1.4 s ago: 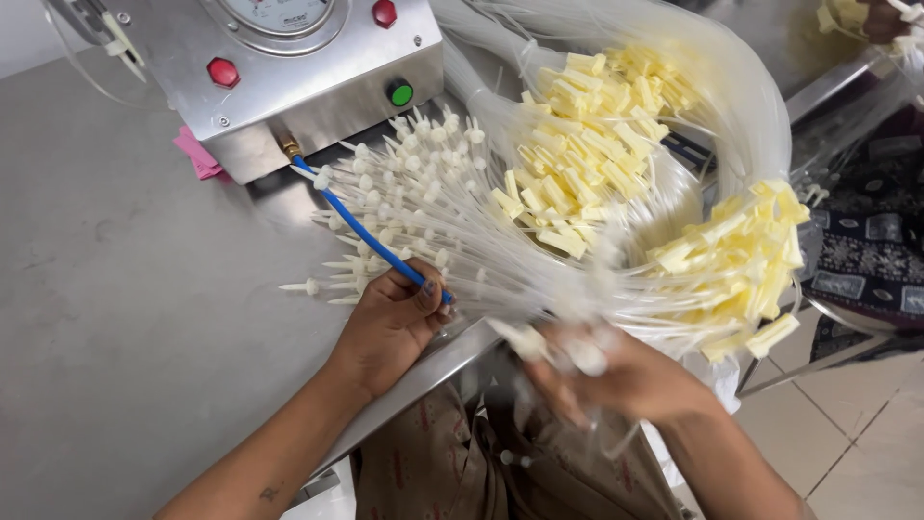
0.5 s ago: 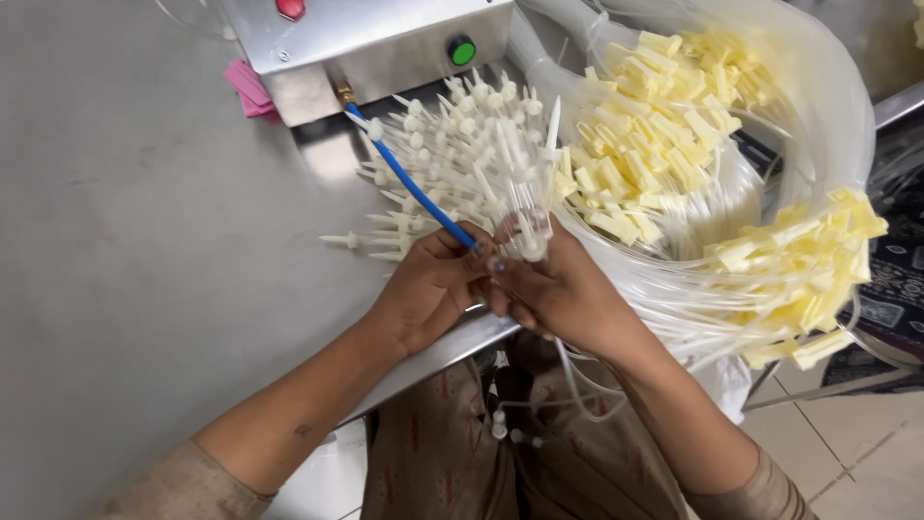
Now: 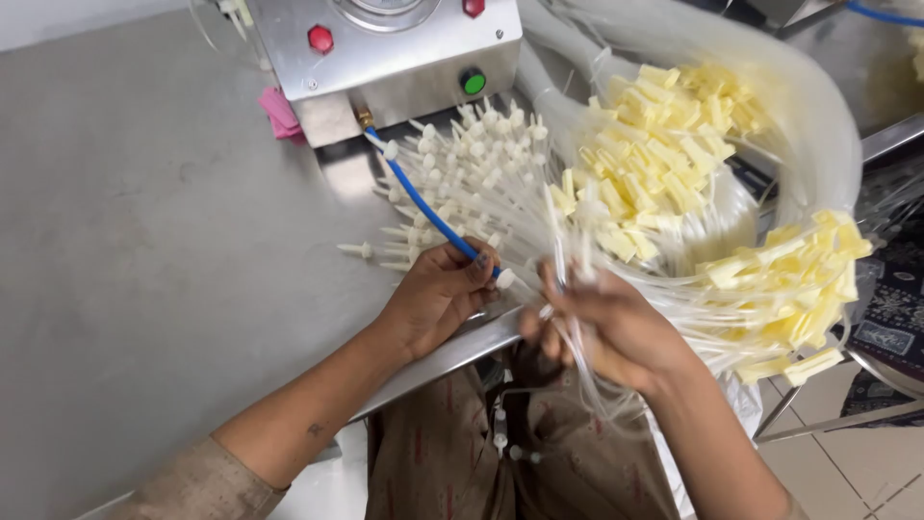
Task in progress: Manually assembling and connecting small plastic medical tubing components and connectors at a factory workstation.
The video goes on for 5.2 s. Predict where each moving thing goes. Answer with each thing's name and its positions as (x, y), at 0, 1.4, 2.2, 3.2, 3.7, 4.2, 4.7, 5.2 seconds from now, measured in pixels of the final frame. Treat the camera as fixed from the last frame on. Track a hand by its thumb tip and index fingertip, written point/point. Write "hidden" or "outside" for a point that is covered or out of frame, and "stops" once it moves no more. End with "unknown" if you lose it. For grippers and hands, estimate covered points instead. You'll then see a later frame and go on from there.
bunch of clear tubes with white spikes: (575, 282) (645, 289) (633, 289) (543, 273) (640, 309) (634, 299) (618, 293) (608, 365)
right hand: (550, 280)/(537, 282) (564, 335)/(591, 311) (566, 351)/(588, 329) (523, 281)/(520, 274) (596, 372)/(575, 322) (580, 342)/(585, 334) (561, 339)/(571, 329) (600, 388)/(576, 365)

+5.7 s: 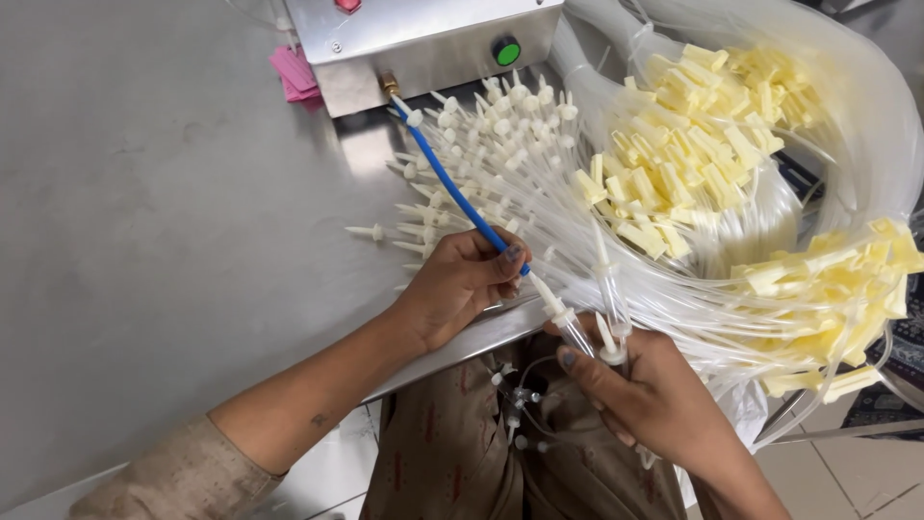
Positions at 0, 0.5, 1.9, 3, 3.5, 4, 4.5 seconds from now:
bunch of clear tubes with white spikes: (595, 332) (587, 305) (642, 298) (572, 287) (654, 300) (652, 281) (606, 288)
left hand: (516, 251)/(521, 257) (512, 253)/(515, 254) (514, 251)/(514, 251) (503, 244)/(509, 249) (503, 236)/(507, 243) stops
right hand: (564, 356)/(553, 345) (566, 332)/(541, 322) (588, 339)/(590, 319) (548, 298)/(548, 269) (609, 325)/(606, 320) (590, 325)/(586, 299) (579, 337)/(582, 332)

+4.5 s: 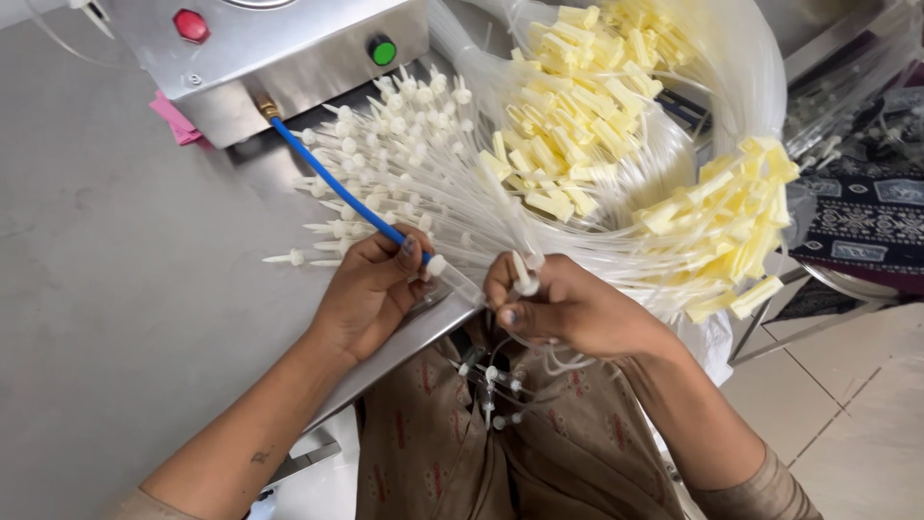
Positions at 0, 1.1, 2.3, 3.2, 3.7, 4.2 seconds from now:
bunch of clear tubes with white spikes: (520, 272) (487, 252) (521, 251) (516, 298) (471, 270) (517, 281)
right hand: (503, 325)/(505, 320) (453, 276)/(448, 250) (501, 300)/(500, 282) (485, 304)/(488, 296) (446, 250)/(444, 299) (560, 336)/(555, 338)

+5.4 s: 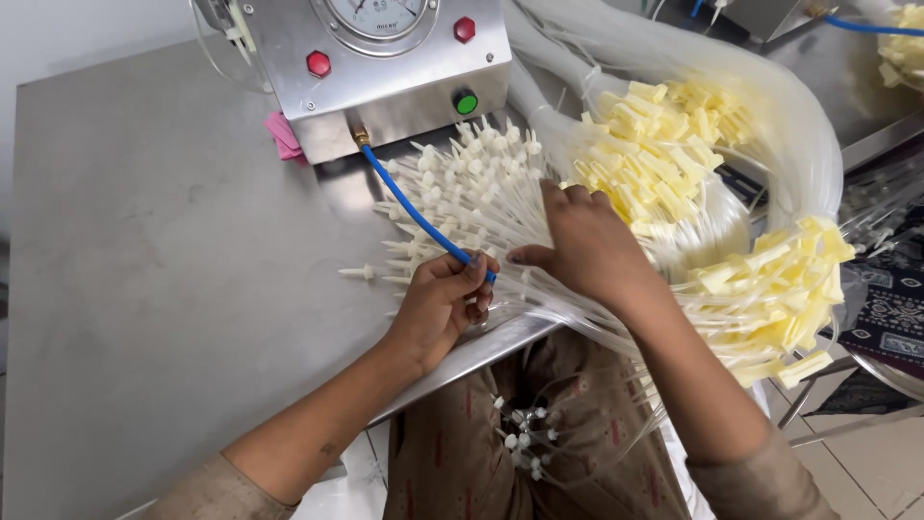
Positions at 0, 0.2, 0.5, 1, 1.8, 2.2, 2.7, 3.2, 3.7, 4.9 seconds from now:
blue air hose: (413, 212) (413, 215) (413, 214) (413, 213) (427, 242) (427, 242) (427, 242) (427, 242) (396, 251) (384, 235)
bunch of clear tubes with white spikes: (527, 195) (523, 190) (515, 171) (494, 127) (359, 503) (517, 476) outside outside (651, 385) (575, 304)
left hand: (484, 259)/(494, 272) (484, 260)/(494, 272) (485, 258)/(497, 271) (499, 264)/(502, 301) outside/(307, 446) (342, 335)/(383, 318) (552, 296)/(543, 230) (596, 306)/(579, 237) (438, 296)/(451, 273) (447, 277)/(445, 270)
right hand: (517, 259)/(552, 182) (508, 243)/(548, 185) (521, 183)/(554, 187) (503, 162)/(513, 161) outside/(374, 437) outside/(504, 475) outside outside (622, 422)/(610, 375) (543, 329)/(546, 308)

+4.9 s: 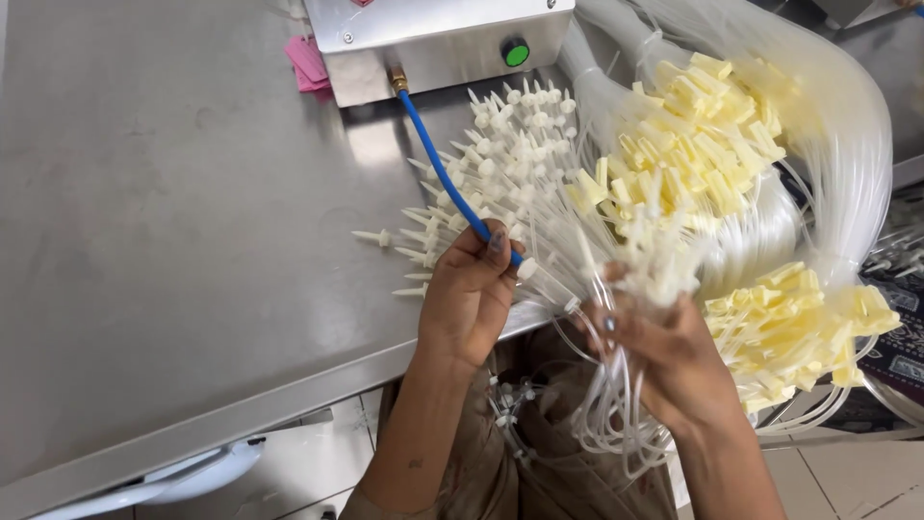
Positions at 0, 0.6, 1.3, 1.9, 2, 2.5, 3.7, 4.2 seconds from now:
bunch of clear tubes with white spikes: (642, 286) (682, 299) (683, 339) (601, 286) (598, 273) (650, 318) (668, 331) (613, 301)
right hand: (602, 308)/(604, 286) (606, 329)/(627, 278) (633, 386)/(631, 312) (571, 316)/(557, 292) (567, 299)/(556, 283) (618, 356)/(598, 306) (625, 332)/(638, 331) (586, 316)/(574, 334)

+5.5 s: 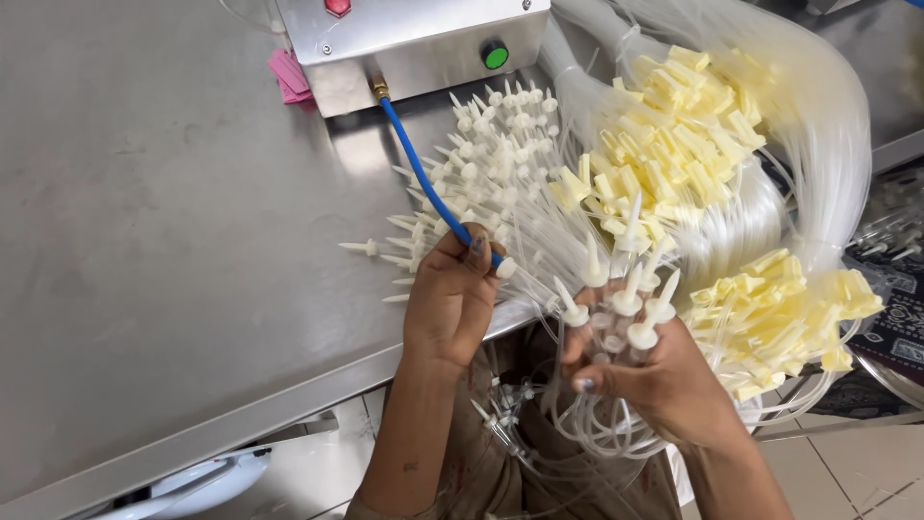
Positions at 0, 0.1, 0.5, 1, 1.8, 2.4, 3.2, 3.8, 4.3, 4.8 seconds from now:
bunch of clear tubes with white spikes: (618, 315) (618, 311) (653, 296) (619, 278) (562, 275) (644, 308) (627, 283) (601, 307) (578, 276) (665, 292)
right hand: (580, 368)/(578, 304) (571, 365)/(575, 300) (590, 335)/(612, 270) (565, 323)/(576, 267) (528, 290)/(527, 287) (603, 352)/(593, 314) (558, 321)/(576, 285) (563, 331)/(551, 305) (561, 274)/(546, 268) (617, 351)/(615, 299)

